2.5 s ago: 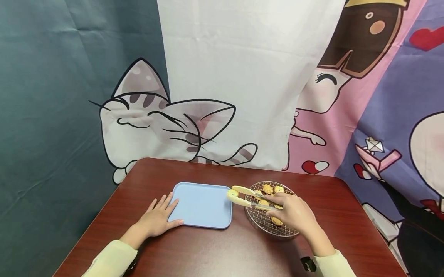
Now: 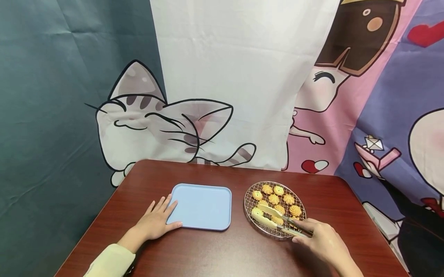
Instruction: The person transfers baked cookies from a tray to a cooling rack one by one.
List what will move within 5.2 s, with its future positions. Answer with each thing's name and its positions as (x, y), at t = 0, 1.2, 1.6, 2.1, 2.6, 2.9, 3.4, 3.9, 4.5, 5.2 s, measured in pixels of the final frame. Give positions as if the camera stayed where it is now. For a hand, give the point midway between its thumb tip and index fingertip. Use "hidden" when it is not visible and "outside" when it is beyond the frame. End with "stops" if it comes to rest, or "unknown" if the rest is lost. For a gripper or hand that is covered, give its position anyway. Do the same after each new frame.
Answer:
metal tongs with yellow tips: (284, 224) (285, 221) (289, 220) (298, 217) (308, 215) (315, 215) (324, 214) (332, 211) (335, 212) (338, 215)
right hand: (294, 231) (293, 229) (297, 228) (307, 227) (317, 225) (323, 225) (332, 223) (339, 220) (341, 222) (346, 225)

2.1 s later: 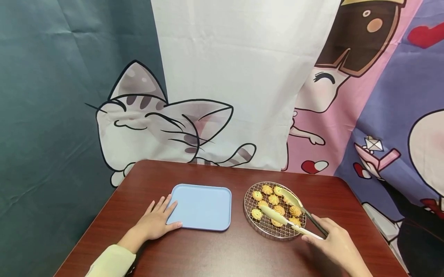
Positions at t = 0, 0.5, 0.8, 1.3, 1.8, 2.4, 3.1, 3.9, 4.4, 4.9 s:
metal tongs with yellow tips: (298, 218) (308, 215) (315, 216) (324, 215) (331, 212) (335, 213) stops
right hand: (307, 227) (317, 225) (323, 225) (332, 224) (339, 221) (341, 223) stops

